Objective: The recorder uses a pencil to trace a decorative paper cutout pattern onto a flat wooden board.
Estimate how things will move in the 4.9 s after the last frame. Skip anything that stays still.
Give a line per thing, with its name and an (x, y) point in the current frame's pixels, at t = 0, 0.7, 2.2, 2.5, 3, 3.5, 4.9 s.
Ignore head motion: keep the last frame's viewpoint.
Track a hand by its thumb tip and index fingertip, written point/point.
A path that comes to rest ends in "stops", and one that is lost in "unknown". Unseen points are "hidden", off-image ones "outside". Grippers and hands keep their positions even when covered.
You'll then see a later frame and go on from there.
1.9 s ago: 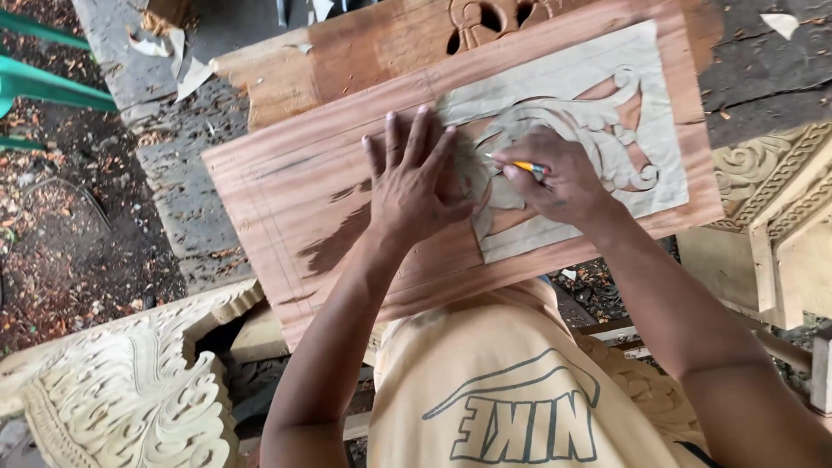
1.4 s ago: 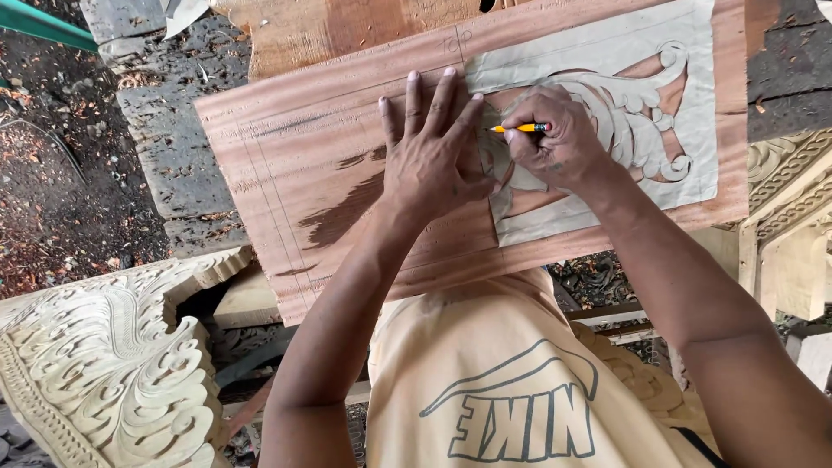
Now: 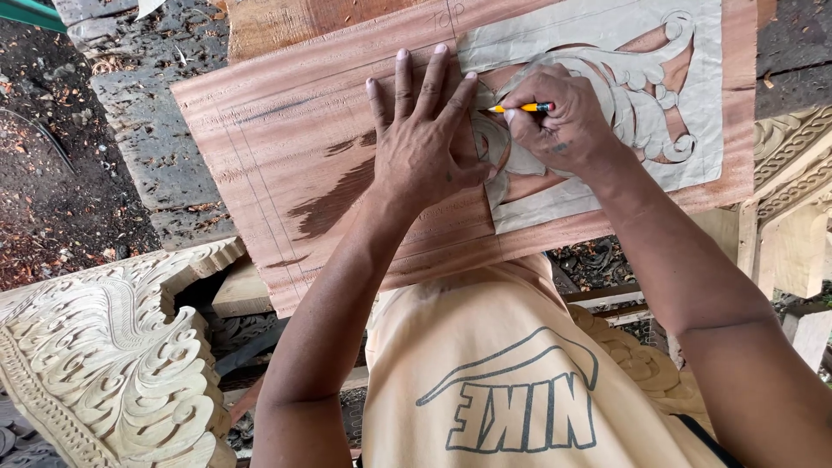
short yellow pencil: (521, 108) (550, 155) (542, 172) (519, 150) (522, 158) (524, 87) (535, 94)
left hand: (490, 181)/(472, 77) (490, 168)/(482, 78) (492, 173)/(480, 80) (493, 178)/(476, 78) (492, 178)/(476, 79) (487, 179)/(489, 90) (485, 180)/(484, 98)
right hand: (513, 111)/(511, 112) (541, 154)/(544, 152) (531, 167)/(534, 164) (508, 152)/(509, 150) (514, 159)/(513, 158) (513, 89)/(515, 90) (532, 89)/(530, 88)

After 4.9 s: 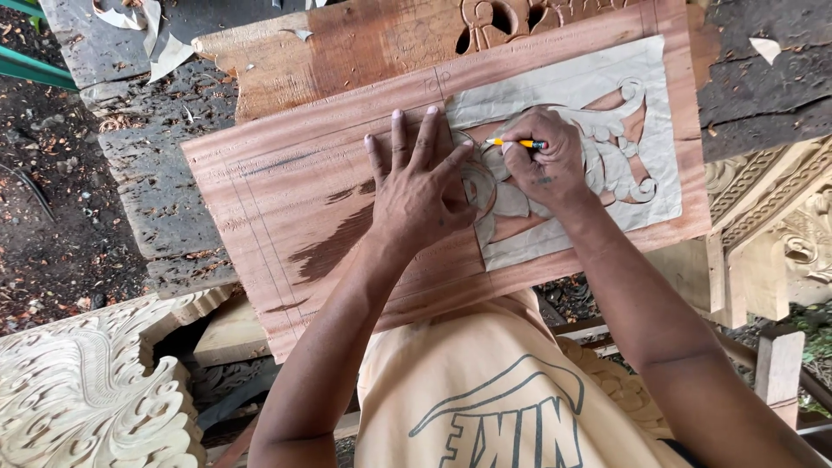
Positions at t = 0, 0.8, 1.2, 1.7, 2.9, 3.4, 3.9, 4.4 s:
short yellow pencil: (516, 143) (522, 154) (528, 153) (554, 160) (539, 178) (535, 188) (547, 192) (551, 154)
left hand: (473, 221)/(470, 146) (475, 222)/(470, 146) (474, 224)/(471, 145) (476, 225)/(472, 148) (478, 188)/(505, 165) stops
right hand: (513, 139)/(511, 138) (513, 155)/(513, 155) (519, 151)/(518, 152) (547, 157)/(546, 154) (535, 174)/(533, 176) (532, 188)/(530, 186) (543, 191)/(540, 190) (546, 155)/(546, 154)

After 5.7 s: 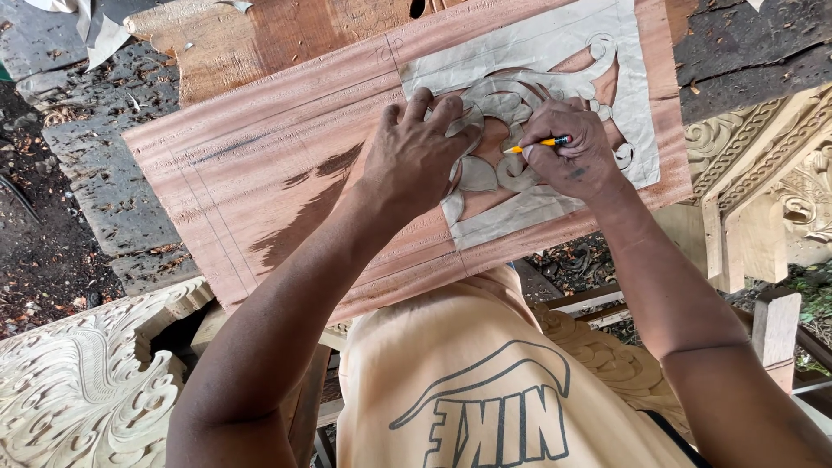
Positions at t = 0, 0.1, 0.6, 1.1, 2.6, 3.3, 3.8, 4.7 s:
short yellow pencil: (537, 146) (540, 145) (534, 154) (535, 151) (545, 136) (527, 86) (549, 104) (559, 127)
right hand: (531, 148)/(528, 146) (534, 148)/(531, 146) (527, 165)/(523, 159) (526, 164)/(522, 159) (534, 143)/(531, 142) (519, 91)/(518, 90) (545, 104)/(541, 105) (554, 127)/(552, 126)

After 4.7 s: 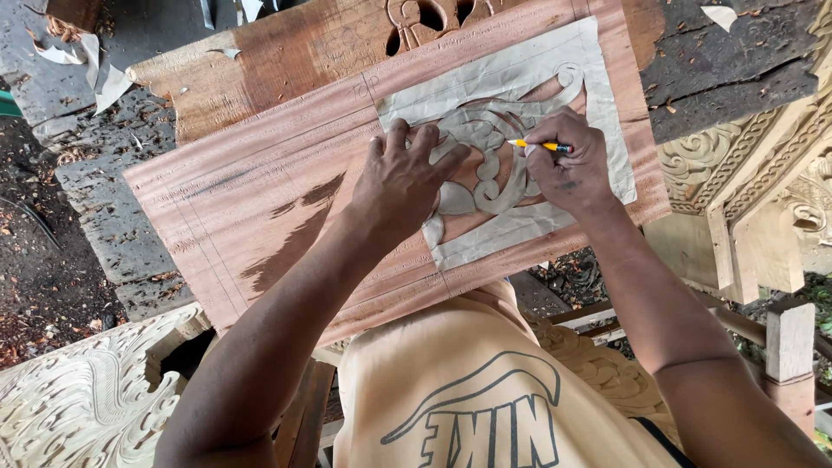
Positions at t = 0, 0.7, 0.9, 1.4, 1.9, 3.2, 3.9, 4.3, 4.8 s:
short yellow pencil: (539, 146) (530, 155) (533, 158) (539, 168) (535, 176) (535, 192) (530, 195) (542, 144) (536, 119)
left hand: (427, 182)/(466, 144) (428, 176)/(480, 145) (429, 174)/(480, 145) (439, 175)/(485, 145) (453, 177)/(494, 164) stops
right hand: (534, 145)/(532, 145) (525, 159)/(522, 154) (527, 160)/(525, 156) (533, 170)/(531, 169) (532, 175)/(531, 172) (526, 192)/(529, 192) (526, 195)/(524, 199) (542, 143)/(539, 143) (522, 122)/(529, 120)

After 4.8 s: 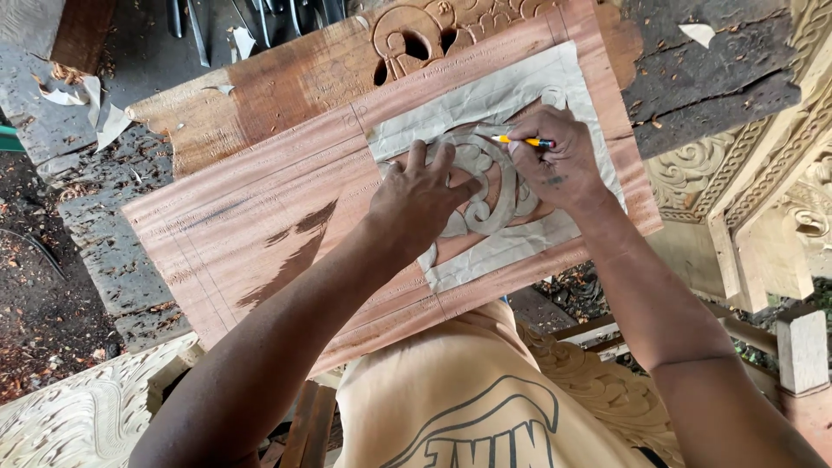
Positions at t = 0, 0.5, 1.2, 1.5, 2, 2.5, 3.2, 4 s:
short yellow pencil: (523, 140) (533, 143) (549, 187) (555, 197) (544, 145) (545, 145) (558, 149) (574, 178)
right hand: (509, 143)/(515, 141) (528, 143)/(524, 142) (542, 186)/(543, 187) (548, 195)/(547, 198) (538, 148)/(537, 149) (535, 143)/(535, 144) (550, 146)/(550, 148) (565, 176)/(566, 179)

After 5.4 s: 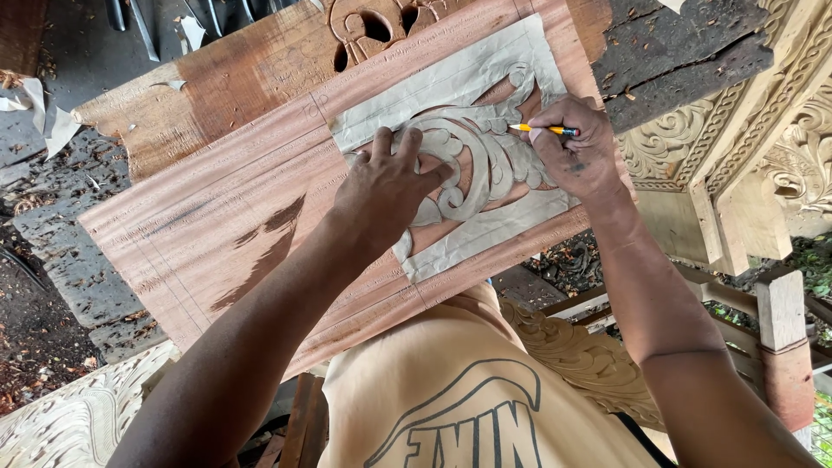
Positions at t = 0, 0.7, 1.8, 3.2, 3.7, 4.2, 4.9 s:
short yellow pencil: (543, 129) (531, 150) (445, 257) (471, 224) (511, 215) (515, 209) (534, 202)
right hand: (536, 128)/(535, 127) (527, 156)/(525, 151) (448, 255)/(437, 256) (468, 224)/(462, 227) (504, 215)/(500, 218) (511, 210)/(507, 212) (528, 201)/(525, 203)

